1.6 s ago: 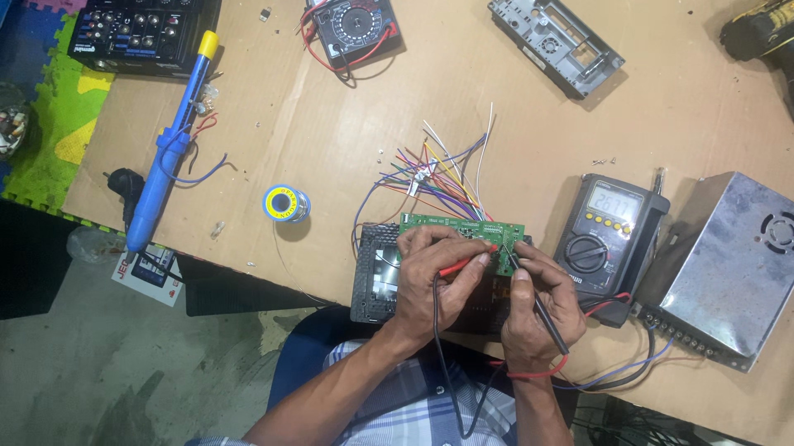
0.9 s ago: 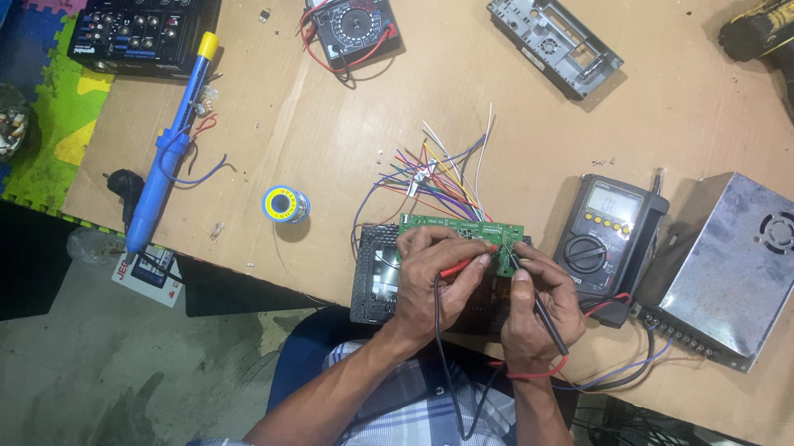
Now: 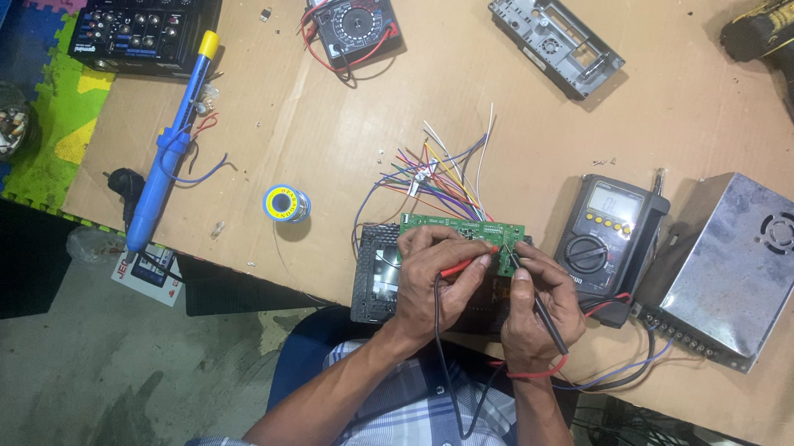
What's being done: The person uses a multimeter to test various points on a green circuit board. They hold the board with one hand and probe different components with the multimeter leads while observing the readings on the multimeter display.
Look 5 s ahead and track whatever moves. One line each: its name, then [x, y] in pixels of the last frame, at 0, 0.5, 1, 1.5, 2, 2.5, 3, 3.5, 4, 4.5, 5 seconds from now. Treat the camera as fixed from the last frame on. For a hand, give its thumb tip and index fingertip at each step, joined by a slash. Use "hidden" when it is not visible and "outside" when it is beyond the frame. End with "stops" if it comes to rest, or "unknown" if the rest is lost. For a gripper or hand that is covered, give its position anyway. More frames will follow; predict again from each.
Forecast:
red multimeter probe: [460, 266] [459, 265] [457, 270] [457, 269] [456, 270] [413, 264] [428, 267] stops
black multimeter probe: [542, 311] [541, 311] [533, 304] [533, 304] [533, 304] [533, 298] [494, 301] [486, 296] stops
left hand: [489, 259]/[490, 248] [488, 258]/[489, 250] [483, 256]/[485, 250] [482, 257]/[485, 251] [480, 256]/[485, 251] [437, 255]/[430, 236] [452, 255]/[446, 242] [453, 254]/[452, 246] stops
right hand: [524, 271]/[525, 264] [524, 270]/[525, 263] [515, 268]/[516, 261] [515, 268]/[516, 261] [516, 268]/[515, 263] [512, 261]/[517, 248] [477, 268]/[490, 256] [471, 265]/[477, 256] stops

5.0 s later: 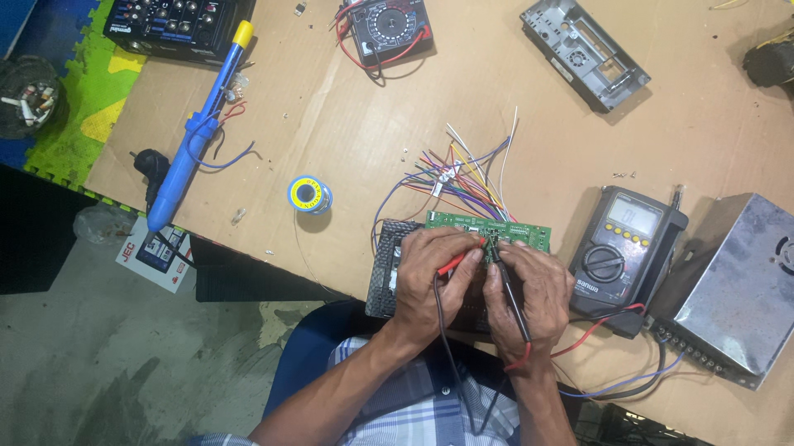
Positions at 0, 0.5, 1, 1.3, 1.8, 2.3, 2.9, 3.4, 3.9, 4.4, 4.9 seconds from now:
red multimeter probe: [455, 261] [458, 251] [459, 246] [460, 239] [458, 229] [456, 229] [458, 225] [457, 221] [457, 221] [457, 240] [457, 239]
black multimeter probe: [512, 296] [513, 295] [513, 295] [514, 295] [514, 296] [514, 295] [520, 297] [521, 295] [523, 294] [538, 297] [541, 293]
left hand: [481, 251]/[481, 242] [482, 243]/[483, 234] [481, 237]/[484, 231] [485, 234]/[485, 227] [485, 230]/[489, 222] [483, 231]/[487, 222] [485, 229]/[487, 222] [484, 227]/[487, 221] [483, 228]/[487, 221] [484, 243]/[484, 235] [484, 241]/[483, 237]
right hand: [491, 261]/[499, 255] [493, 260]/[501, 253] [493, 260]/[501, 254] [493, 259]/[502, 253] [493, 262]/[503, 254] [493, 261]/[502, 253] [503, 262]/[511, 254] [500, 261]/[511, 253] [502, 260]/[511, 252] [514, 263]/[519, 254] [514, 261]/[520, 252]

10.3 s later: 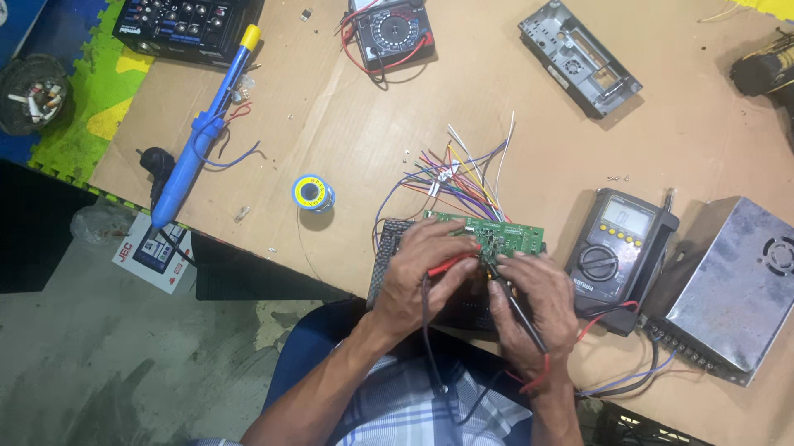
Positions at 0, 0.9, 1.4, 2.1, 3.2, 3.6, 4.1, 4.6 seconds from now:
red multimeter probe: [448, 264] [450, 284] stops
left hand: [474, 263]/[475, 248] [473, 279]/[470, 269] [471, 269]/[471, 263] stops

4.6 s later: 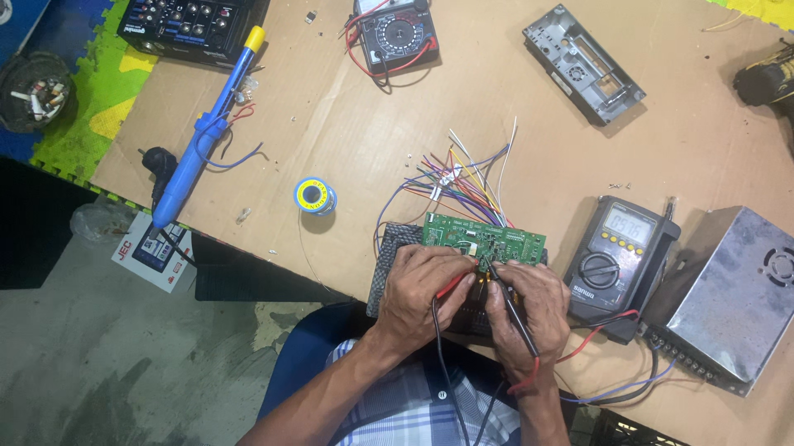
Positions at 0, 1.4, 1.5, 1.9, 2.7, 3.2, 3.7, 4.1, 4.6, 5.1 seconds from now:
red multimeter probe: [452, 285] [427, 251] [429, 254] [432, 253] [431, 255] [431, 254] [433, 255] [433, 255] [433, 255] [419, 251]
black multimeter probe: [516, 316] [486, 298] [488, 299] [489, 299] [491, 301] [492, 301] [491, 299] [492, 299] [491, 299] [482, 305]
left hand: [473, 274]/[473, 266] [450, 246]/[452, 235] [452, 248]/[455, 237] [456, 249]/[459, 237] [454, 248]/[458, 238] [454, 249]/[459, 237] [455, 250]/[460, 238] [455, 250]/[460, 240] [454, 249]/[460, 239] [441, 246]/[447, 236]
right hand: [494, 283]/[499, 273] [464, 264]/[471, 254] [468, 265]/[473, 256] [469, 264]/[474, 255] [475, 266]/[477, 255] [475, 264]/[478, 255] [477, 264]/[481, 253] [477, 264]/[480, 254] [479, 264]/[481, 253] [466, 271]/[468, 260]

